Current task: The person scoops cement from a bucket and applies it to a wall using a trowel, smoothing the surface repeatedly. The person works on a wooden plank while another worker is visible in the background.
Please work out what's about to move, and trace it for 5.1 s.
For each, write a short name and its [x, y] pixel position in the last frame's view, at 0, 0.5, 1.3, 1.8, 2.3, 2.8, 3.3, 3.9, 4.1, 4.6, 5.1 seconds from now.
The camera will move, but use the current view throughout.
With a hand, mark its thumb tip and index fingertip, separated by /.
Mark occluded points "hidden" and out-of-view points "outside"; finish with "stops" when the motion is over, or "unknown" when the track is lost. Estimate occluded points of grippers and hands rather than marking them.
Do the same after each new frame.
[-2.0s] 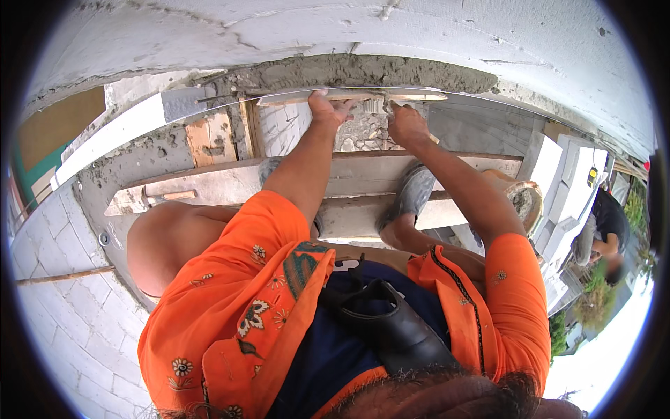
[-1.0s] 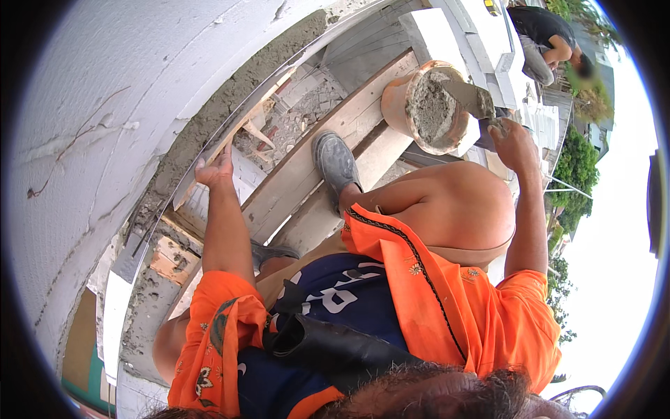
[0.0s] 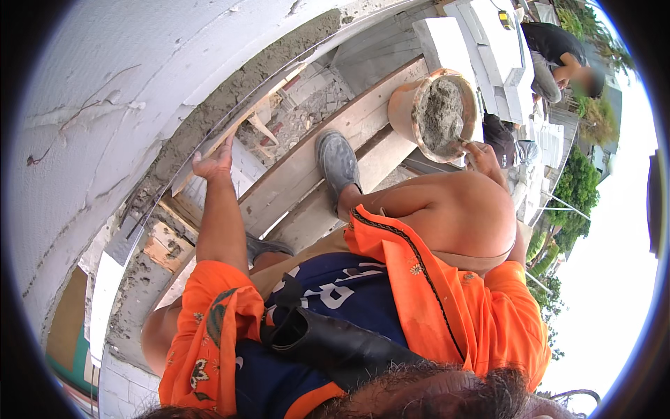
wooden-handled cement trowel: [457, 145] [446, 141] [368, 113] [236, 126] [242, 137] [231, 139] [282, 87] [230, 140] [225, 145] [287, 86] [447, 76]
left hand: [197, 150]/[210, 134] [195, 152]/[208, 135] [187, 165]/[208, 137] [184, 181]/[219, 147] [186, 181]/[217, 150] [187, 180]/[218, 148] [185, 182]/[219, 152] [186, 177]/[217, 148] [185, 177]/[211, 148] [183, 182]/[217, 150] [180, 184]/[214, 150]
right hand: [465, 144]/[460, 150] [446, 141]/[444, 150] [386, 116]/[392, 120] [247, 134]/[241, 118] [253, 143]/[243, 130] [245, 145]/[237, 134] [295, 100]/[290, 87] [246, 153]/[238, 142] [242, 154]/[233, 143] [301, 97]/[291, 87] [463, 106]/[463, 89]

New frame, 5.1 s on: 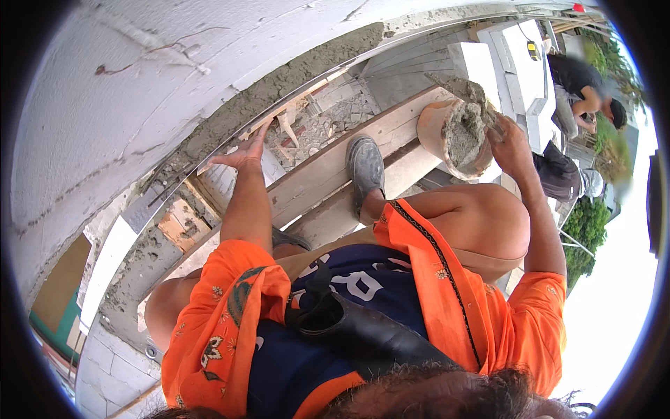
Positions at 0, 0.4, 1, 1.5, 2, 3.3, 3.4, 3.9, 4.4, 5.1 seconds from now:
wooden-handled cement trowel: [477, 100] [477, 146] [481, 163] [339, 116] [255, 141] [306, 109] [292, 117] [307, 101] [418, 70] [486, 108]
left hand: [207, 165]/[244, 139] [206, 165]/[243, 135] [208, 166]/[246, 138] [214, 169]/[247, 136] [219, 163]/[249, 135] [214, 167]/[248, 132] [215, 166]/[248, 133] [212, 166]/[250, 134] [212, 165]/[247, 133] [221, 157]/[257, 126]
right hand: [489, 128]/[490, 113] [482, 164]/[485, 168] [488, 169]/[484, 171] [362, 127]/[360, 122] [264, 148]/[254, 132] [315, 118]/[306, 105] [302, 127]/[293, 112] [321, 111]/[313, 99] [439, 90]/[436, 77] [483, 138]/[488, 135]

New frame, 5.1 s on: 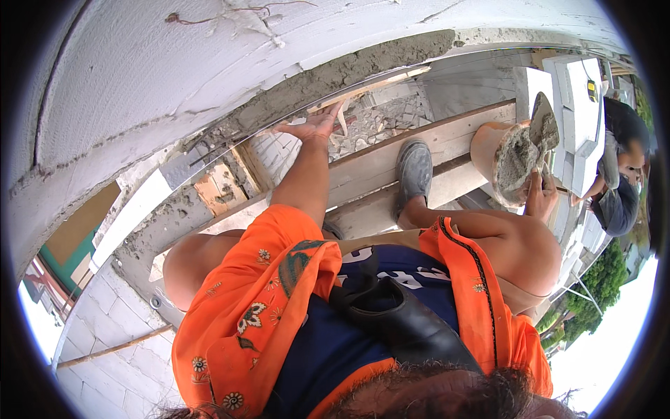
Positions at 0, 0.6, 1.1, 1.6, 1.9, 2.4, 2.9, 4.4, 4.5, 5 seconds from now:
wooden-handled cement trowel: [542, 141] [535, 147] [533, 148] [535, 150] [538, 153] [535, 185] [511, 196] [512, 185] [506, 187] [513, 200]
cement-stained wooden board: [340, 98] [372, 84] [384, 83] [385, 83] [382, 81] [382, 79] [384, 78] stops
left hand: [274, 131]/[315, 107] [305, 111]/[346, 91] [314, 110]/[351, 98] [321, 106]/[360, 92] [322, 107]/[360, 91] [319, 106]/[355, 92] [318, 105]/[354, 89] [317, 107]/[353, 89] [316, 107]/[352, 89] [320, 107]/[361, 89]
right hand: [533, 171]/[538, 168] [529, 174]/[530, 173] [527, 176]/[521, 180] [529, 178]/[524, 183] [530, 180]/[526, 184] [532, 208]/[537, 207] [510, 202]/[513, 200] [513, 196]/[517, 204] [507, 193]/[511, 197] [520, 212]/[520, 210]

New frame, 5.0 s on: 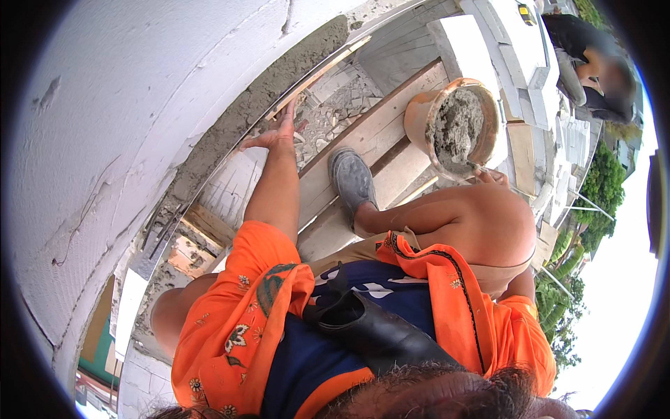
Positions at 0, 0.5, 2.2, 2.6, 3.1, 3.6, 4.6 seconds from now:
wooden-handled cement trowel: [469, 166] [386, 75] [331, 80] [347, 60] [378, 39] [333, 74] [357, 57]
right hand: [480, 177]/[481, 173] [420, 78]/[420, 74] [347, 89]/[335, 78] [361, 69]/[353, 61] [393, 46]/[389, 42] [346, 84]/[346, 72] [374, 70]/[383, 75]

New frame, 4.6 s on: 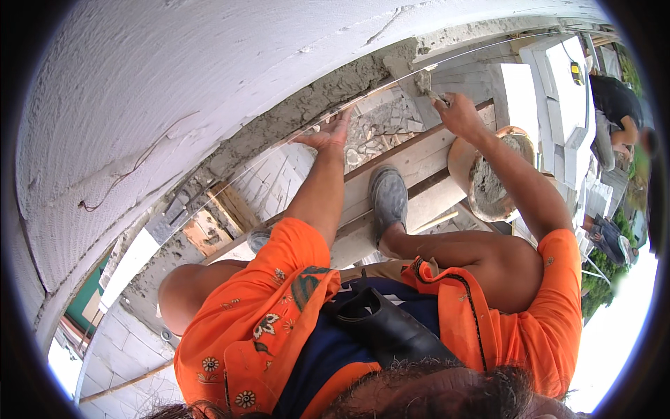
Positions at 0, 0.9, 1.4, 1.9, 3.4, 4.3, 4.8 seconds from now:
wooden-handled cement trowel: [421, 82] [418, 87] [435, 111] [519, 191] [494, 224] [415, 110] [427, 95]
cement-stained wooden board: [354, 103] [326, 117] [309, 138] [325, 149] [294, 184] [277, 193] [276, 197]
left hand: [287, 144]/[326, 115] [262, 155]/[302, 131] [237, 184]/[270, 155] [242, 175]/[271, 150] [317, 135]/[325, 152] [314, 176]/[301, 188] [311, 178]/[298, 186]
right hand: [434, 99]/[441, 104] [436, 115]/[444, 109] [455, 137]/[462, 135] [518, 208]/[519, 206] [502, 212]/[494, 228] [395, 107]/[387, 110] [410, 92]/[403, 93]

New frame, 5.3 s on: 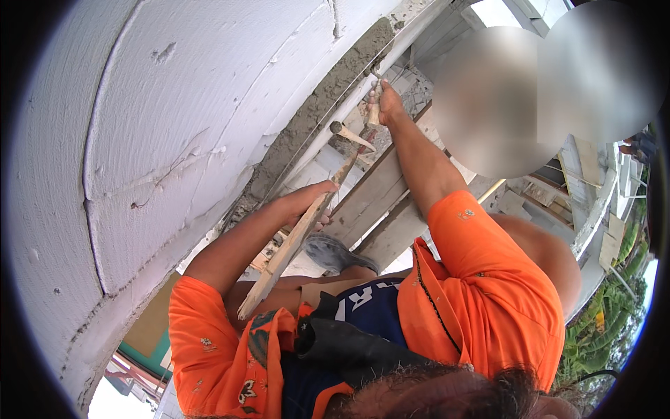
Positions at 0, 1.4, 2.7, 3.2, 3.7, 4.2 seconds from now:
wooden-handled cement trowel: [377, 71] [381, 106] [367, 90] [440, 76] [529, 83] [536, 129]
cement-stained wooden board: [316, 209] [321, 206] [321, 208] [321, 206] [386, 157] [404, 138]
left hand: [337, 187]/[332, 200] [342, 177]/[340, 188] [342, 178]/[337, 187] [345, 171]/[352, 183] [401, 116]/[429, 119] [409, 131]/[415, 111]
right hand: [383, 81]/[372, 86] [382, 106]/[381, 116] [381, 94]/[373, 89] [472, 109]/[473, 89] [516, 118]/[521, 118] [527, 148]/[539, 148]

